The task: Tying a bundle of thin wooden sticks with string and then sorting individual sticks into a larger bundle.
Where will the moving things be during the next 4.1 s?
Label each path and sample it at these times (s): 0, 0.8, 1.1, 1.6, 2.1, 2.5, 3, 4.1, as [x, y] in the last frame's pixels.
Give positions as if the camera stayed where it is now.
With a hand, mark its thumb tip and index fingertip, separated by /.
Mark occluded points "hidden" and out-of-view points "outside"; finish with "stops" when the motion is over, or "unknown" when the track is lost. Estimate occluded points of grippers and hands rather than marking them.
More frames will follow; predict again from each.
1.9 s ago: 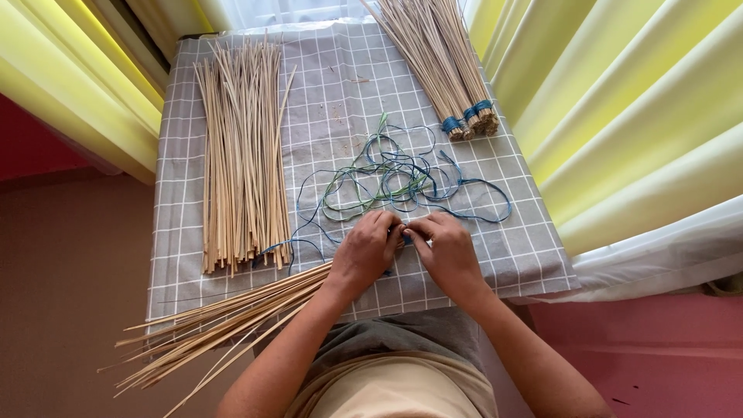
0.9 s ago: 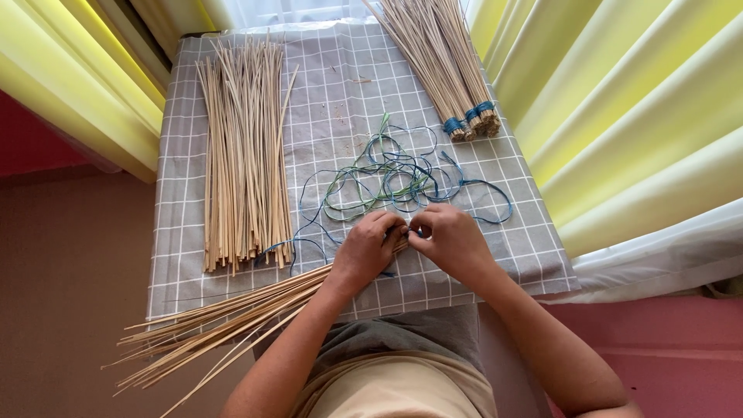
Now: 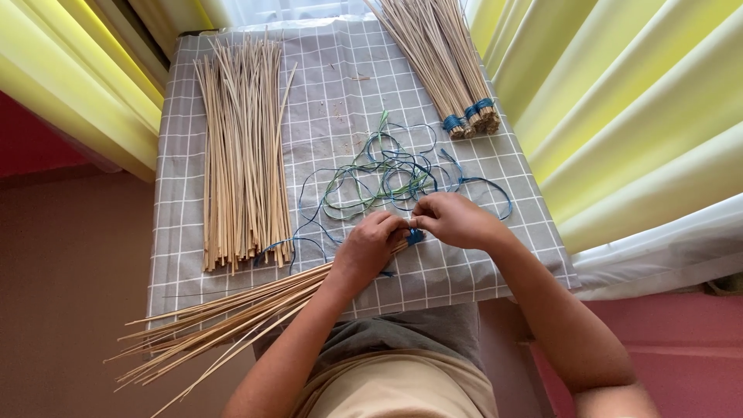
stick bundle tied with blue string: [279, 297] [279, 298] [278, 298] [281, 295] [281, 293] [283, 293] [277, 299] [321, 304]
left hand: [403, 231]/[406, 229] [408, 233]/[405, 233] [406, 232]/[408, 231] [403, 227]/[399, 232] [409, 228]/[400, 233] [406, 225]/[405, 222] [393, 262]/[381, 254] [469, 346]/[475, 343]
right hand: [417, 218]/[416, 227] [407, 223]/[409, 206] [417, 231]/[422, 231] [418, 253]/[427, 255] [420, 259]/[429, 264] [431, 238]/[430, 232] [422, 244]/[412, 233] [430, 284]/[413, 331]

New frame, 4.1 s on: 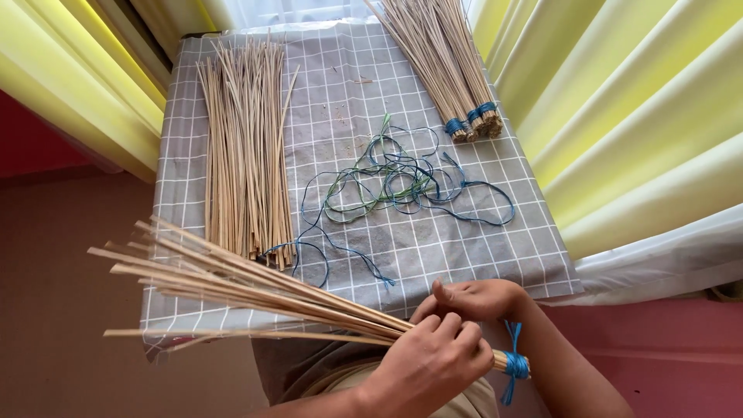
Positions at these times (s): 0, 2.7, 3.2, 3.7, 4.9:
stick bundle tied with blue string: [319, 307] [433, 56] [432, 55] [422, 59] [422, 59]
right hand: [429, 287]/[412, 335] [419, 69]/[441, 53] [417, 60]/[442, 44] [395, 216]/[393, 212] [440, 154]/[438, 144]

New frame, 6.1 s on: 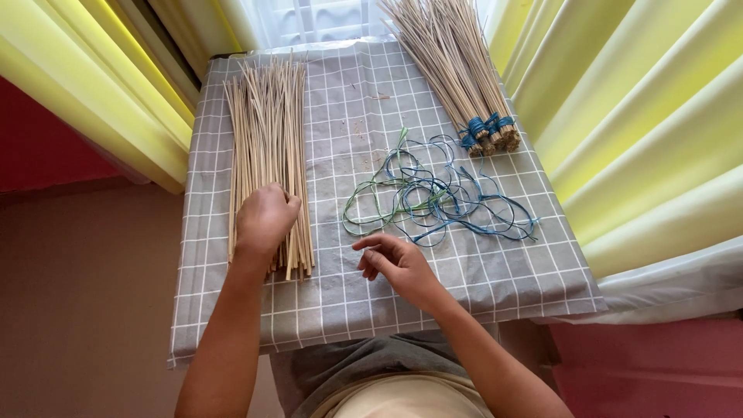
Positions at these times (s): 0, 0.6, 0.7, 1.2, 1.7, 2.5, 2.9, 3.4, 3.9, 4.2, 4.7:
untied bunch of thin sticks: hidden [334, 177] [337, 174] [340, 178] [313, 149] [315, 133] [396, 101] [404, 108] [421, 107] [431, 108] [414, 119]
left hand: [292, 202]/[285, 209] [345, 219]/[347, 217] [352, 225]/[352, 219] [354, 227]/[354, 218] [362, 225]/[362, 214] [342, 207]/[351, 199] [342, 192]/[357, 194] [309, 173]/[306, 171] [319, 176]/[312, 174] [323, 178]/[316, 177] [339, 168]/[347, 172]
right hand: [368, 253]/[355, 246] [351, 249]/[348, 249] [358, 252]/[354, 251] [369, 259]/[363, 253] [368, 254]/[357, 248] [364, 179]/[361, 174] [401, 156]/[391, 150] [408, 162]/[398, 154] [427, 144]/[428, 137] [436, 146]/[438, 137] [417, 164]/[413, 157]

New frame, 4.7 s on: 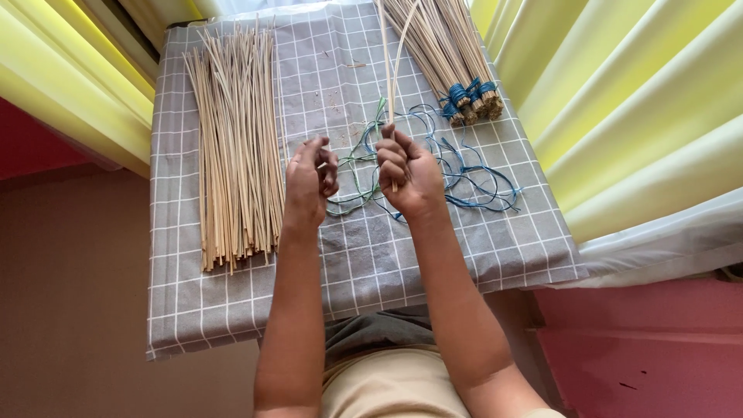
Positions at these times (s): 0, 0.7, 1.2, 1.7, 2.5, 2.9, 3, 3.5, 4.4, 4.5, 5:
untied bunch of thin sticks: [391, 84] [360, 110] [348, 128] [321, 138] [361, 122] [373, 119] [373, 121] [374, 122] [416, 126] [418, 126] [411, 123]
left hand: [315, 141]/[323, 145] [283, 176]/[271, 181] [340, 182]/[344, 183] [339, 180]/[343, 166] [306, 197]/[289, 201] [294, 195]/[277, 192] [293, 194]/[274, 188] [294, 191]/[280, 191] [280, 173]/[268, 176] [260, 172]/[237, 171] [245, 177]/[244, 183]
right hand: [397, 133]/[392, 126] [387, 191]/[372, 190] [361, 208]/[352, 211] [361, 222]/[345, 215] [392, 217]/[374, 219] [398, 214]/[379, 214] [398, 215]/[380, 215] [401, 217]/[382, 217] [400, 216]/[390, 229] [399, 218]/[390, 231] [399, 218]/[388, 225]

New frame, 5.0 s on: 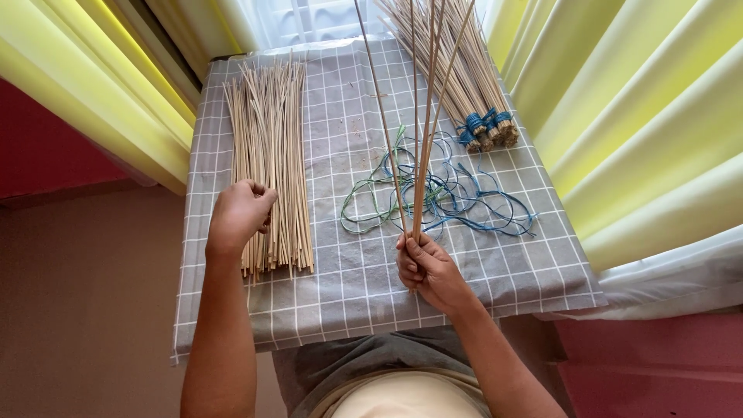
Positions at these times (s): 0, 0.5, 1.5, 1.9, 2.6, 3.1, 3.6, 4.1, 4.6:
untied bunch of thin sticks: [425, 149] [423, 151] [421, 156] [426, 154] [408, 152] [430, 148] [430, 147] [416, 147] [432, 149]
left hand: [270, 194]/[268, 200] [336, 217]/[339, 215] [328, 201]/[323, 204] [277, 195]/[270, 203] [382, 218]/[381, 218] [288, 199]/[270, 202] [292, 193]/[294, 199] [393, 208]/[394, 209] [303, 198]/[288, 195]
right hand: [411, 238]/[400, 244] [412, 237]/[400, 242] [406, 240]/[400, 253] [410, 239]/[399, 241] [400, 249]/[390, 249] [403, 243]/[400, 249] [407, 241]/[400, 244] stops

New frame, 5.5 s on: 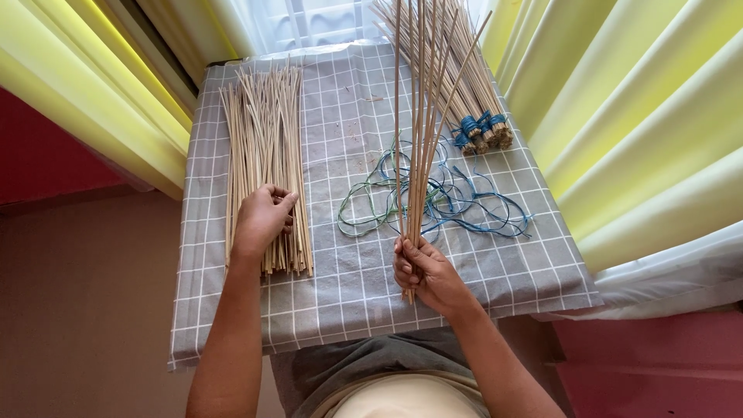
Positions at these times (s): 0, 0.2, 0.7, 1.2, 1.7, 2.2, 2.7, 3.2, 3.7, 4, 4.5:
untied bunch of thin sticks: [421, 151] [421, 151] [419, 156] [422, 159] [419, 159] [413, 160] [437, 158] [430, 158] [419, 158] stops
left hand: [293, 197]/[290, 199] [301, 192]/[299, 194] [381, 218]/[377, 206] [386, 220]/[384, 207] [388, 219]/[383, 207] [381, 216]/[383, 211] [356, 210]/[367, 211] [289, 203]/[281, 208] [276, 201]/[266, 207] [270, 200]/[268, 208] [266, 210]/[262, 218]
right hand: [408, 240]/[398, 246] [409, 240]/[398, 246] [409, 241]/[395, 242] [397, 246]/[394, 245] [394, 248]/[390, 245] [397, 245]/[394, 249] [405, 243]/[399, 251] stops

